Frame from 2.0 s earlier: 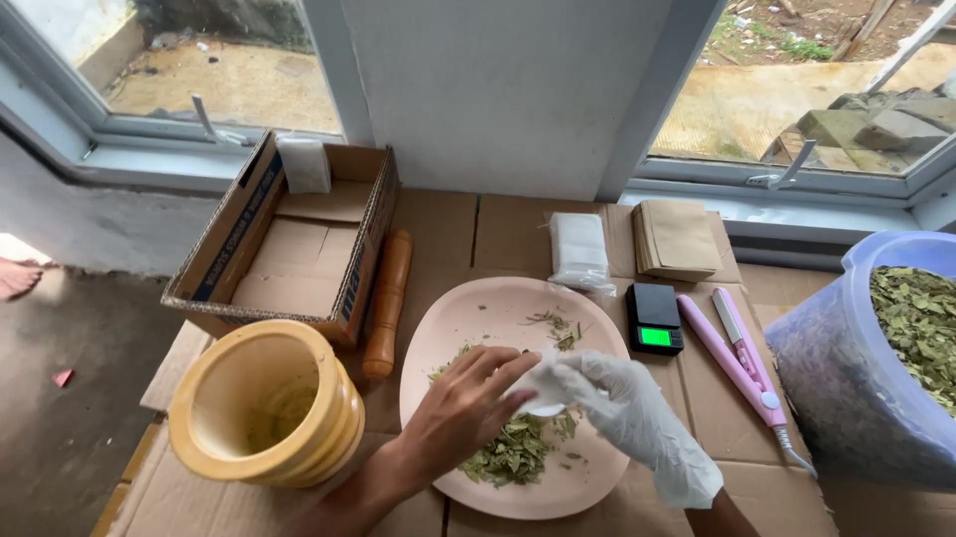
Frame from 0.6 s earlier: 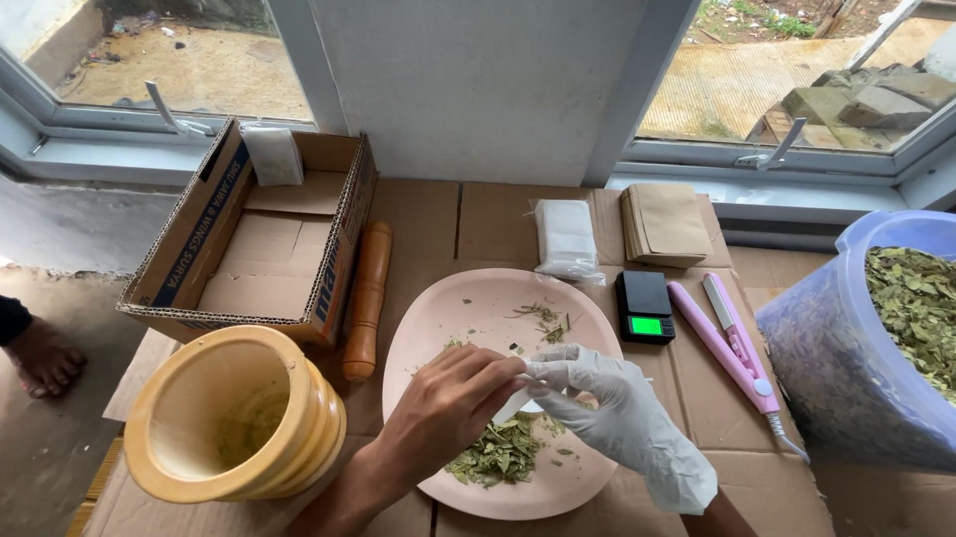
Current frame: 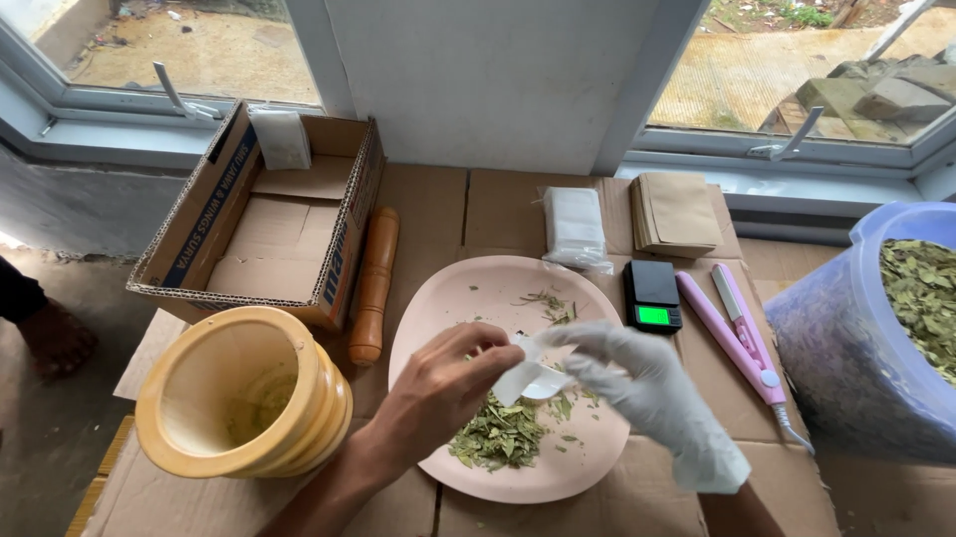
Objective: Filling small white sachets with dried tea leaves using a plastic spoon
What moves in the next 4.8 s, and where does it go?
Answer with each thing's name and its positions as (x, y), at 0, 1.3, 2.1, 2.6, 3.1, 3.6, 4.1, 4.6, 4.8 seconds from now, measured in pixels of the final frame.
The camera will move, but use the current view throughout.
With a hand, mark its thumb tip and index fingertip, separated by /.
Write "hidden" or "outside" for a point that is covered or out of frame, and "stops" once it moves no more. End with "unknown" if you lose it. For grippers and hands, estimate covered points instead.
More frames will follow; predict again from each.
small white sachet: (517, 374) (473, 381) (461, 371) (455, 366) (462, 373) (477, 375) stops
white plastic spoon: (562, 382) (556, 362) (552, 363) (550, 371) (540, 354) (573, 331) (539, 346) (525, 359) (527, 359)
left hand: (505, 368)/(518, 356) (468, 368)/(477, 348) (453, 361)/(464, 344) (447, 359)/(458, 343) (435, 376)/(470, 362) (466, 370)/(481, 350) (468, 370)/(482, 345) (464, 373)/(482, 363) (472, 372)/(485, 350)
right hand: (568, 367)/(547, 340) (614, 342)/(625, 330) (575, 332)/(574, 352) (575, 333)/(572, 353) (572, 332)/(558, 353) (619, 310)/(599, 321) (575, 350)/(567, 346) (562, 373)/(562, 366) (570, 372)/(569, 366)

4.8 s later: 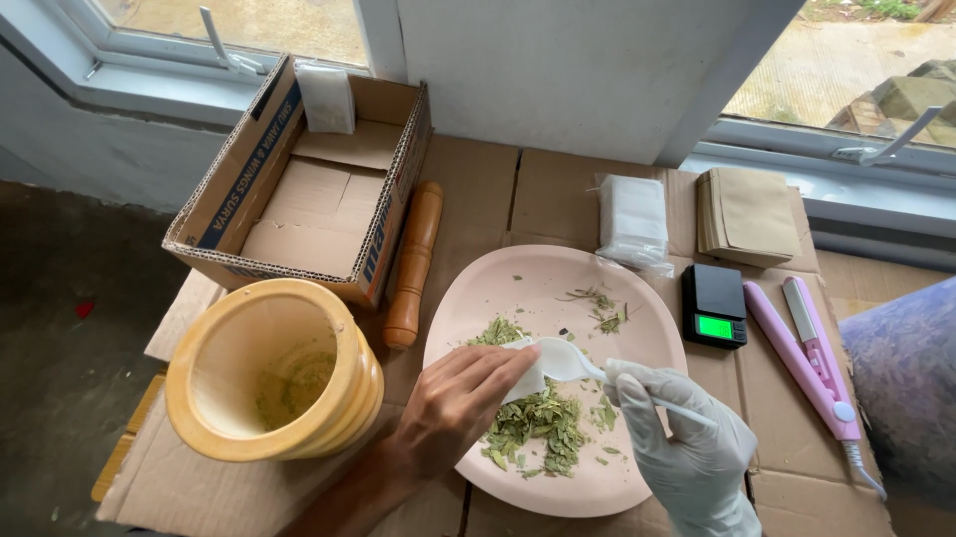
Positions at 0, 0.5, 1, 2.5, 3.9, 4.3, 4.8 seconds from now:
small white sachet: (523, 377) (500, 359) (490, 349) (490, 352) (495, 354) (501, 363) (503, 358)
white plastic spoon: (609, 380) (609, 388) (540, 401) (597, 434) (567, 307) (597, 336) (569, 324)
left hand: (513, 371)/(533, 351) (478, 336)/(514, 316) (473, 321)/(497, 301) (476, 329)/(499, 310) (485, 338)/(497, 306) (498, 350)/(507, 315) (499, 343)/(506, 315)
right hand: (627, 384)/(626, 377) (628, 360)/(623, 394) (559, 366)/(543, 383) (605, 390)/(597, 421) (597, 310)/(577, 305) (624, 317)/(603, 328) (604, 322)/(582, 319)

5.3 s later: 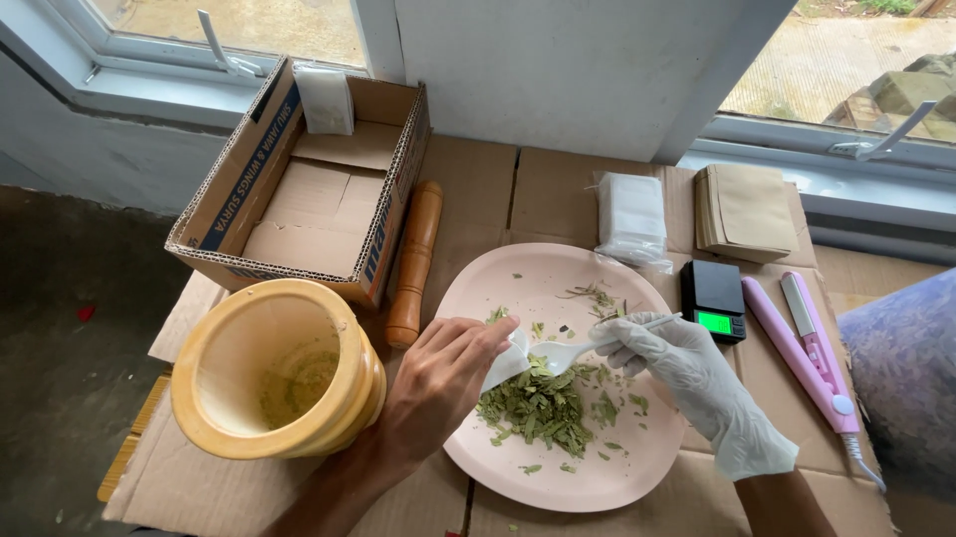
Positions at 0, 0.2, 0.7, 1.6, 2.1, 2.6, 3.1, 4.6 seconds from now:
small white sachet: (508, 359) (511, 360) (511, 367) (511, 365) (513, 364) (515, 368) (518, 365) (528, 370)
white plastic spoon: (595, 345) (614, 339) (598, 355) (601, 354) (617, 343) (608, 359) (599, 372) (604, 354)
left hand: (506, 350)/(515, 318) (511, 355)/(517, 321) (505, 349)/(521, 326) (504, 349)/(521, 326) (504, 347)/(521, 328) (500, 350)/(525, 332) (508, 354)/(536, 338) (514, 361)/(539, 346)
right hand: (615, 322)/(593, 339) (645, 314)/(620, 329) (611, 374)/(600, 354) (629, 365)/(622, 352) (645, 344)/(630, 341) (640, 358)/(618, 354) (615, 377)/(600, 364) (621, 337)/(604, 344)

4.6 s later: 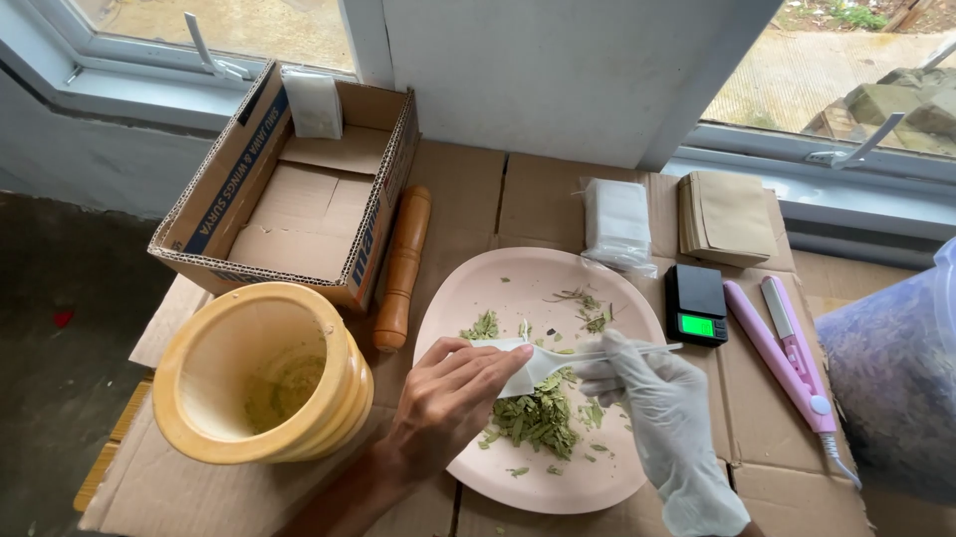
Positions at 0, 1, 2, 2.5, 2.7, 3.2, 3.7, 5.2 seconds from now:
small white sachet: (515, 373) (502, 357) (509, 363) (505, 361) (504, 362) (503, 366) (504, 366) (513, 369)
white plastic spoon: (590, 357) (602, 359) (592, 347) (588, 332) (579, 350) (584, 359) (601, 337) (607, 377)
left hand: (501, 364)/(526, 349) (493, 351)/(510, 329) (501, 365)/(516, 333) (498, 359)/(517, 330) (497, 361)/(516, 332) (484, 352)/(511, 329) (483, 353)/(512, 331) (503, 359)/(524, 337)
right hand: (607, 339)/(590, 347) (624, 344)/(605, 349) (628, 330)/(595, 339) (618, 350)/(597, 332) (617, 357)/(587, 350) (620, 343)/(592, 352) (648, 326)/(612, 332) (637, 369)/(613, 369)

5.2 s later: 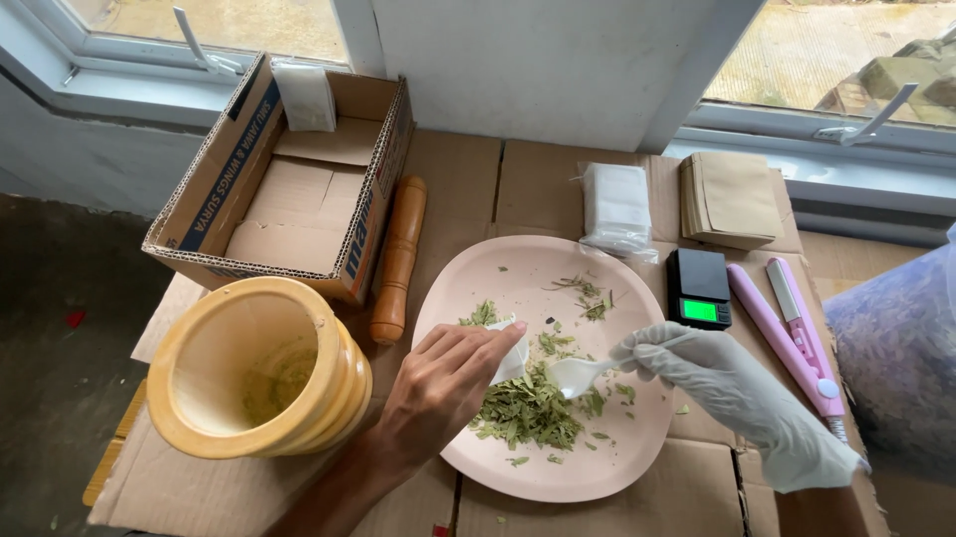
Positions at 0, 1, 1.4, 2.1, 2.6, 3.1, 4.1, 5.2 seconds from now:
white plastic spoon: (608, 364) (616, 336) (598, 347) (605, 361) (615, 332) (588, 360) (590, 345) (626, 340)
left hand: (500, 349)/(520, 325) (498, 357)/(512, 328) (483, 358)/(522, 335) (491, 361)/(527, 337) (491, 348)/(513, 325) (480, 342)/(507, 324) (475, 345)/(508, 325) (477, 351)/(513, 325)
right hand: (639, 356)/(614, 356) (663, 316)/(637, 323) (636, 352)/(613, 338) (650, 358)/(620, 357) (653, 332)/(640, 321) (619, 364)/(611, 349) (618, 332)/(596, 335) (663, 314)/(632, 331)

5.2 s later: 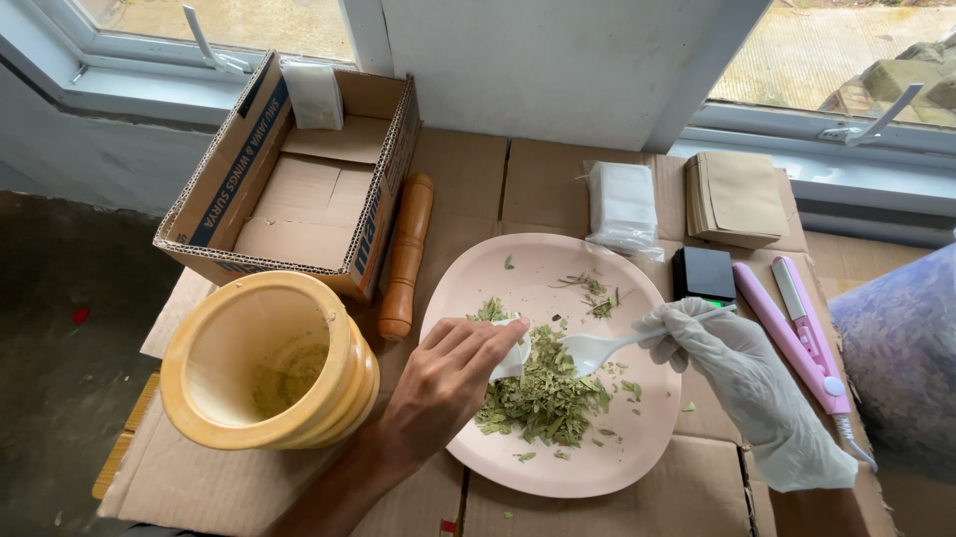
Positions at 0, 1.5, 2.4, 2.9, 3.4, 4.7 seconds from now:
small white sachet: (511, 354) (525, 369) (532, 364) (527, 368) (531, 372) (520, 353)
white plastic spoon: (633, 337) (608, 353) (600, 367) (597, 361) (606, 358) (620, 344)
left hand: (485, 347)/(522, 320) (497, 357)/(543, 338) (515, 359)/(550, 339) (529, 354)/(550, 321) (530, 359)/(554, 323) (514, 339)/(543, 314)
right hand: (671, 311)/(639, 328) (633, 349)/(615, 347) (612, 375)/(603, 368) (613, 367)/(595, 361) (627, 359)/(608, 351) (635, 314)/(614, 336)

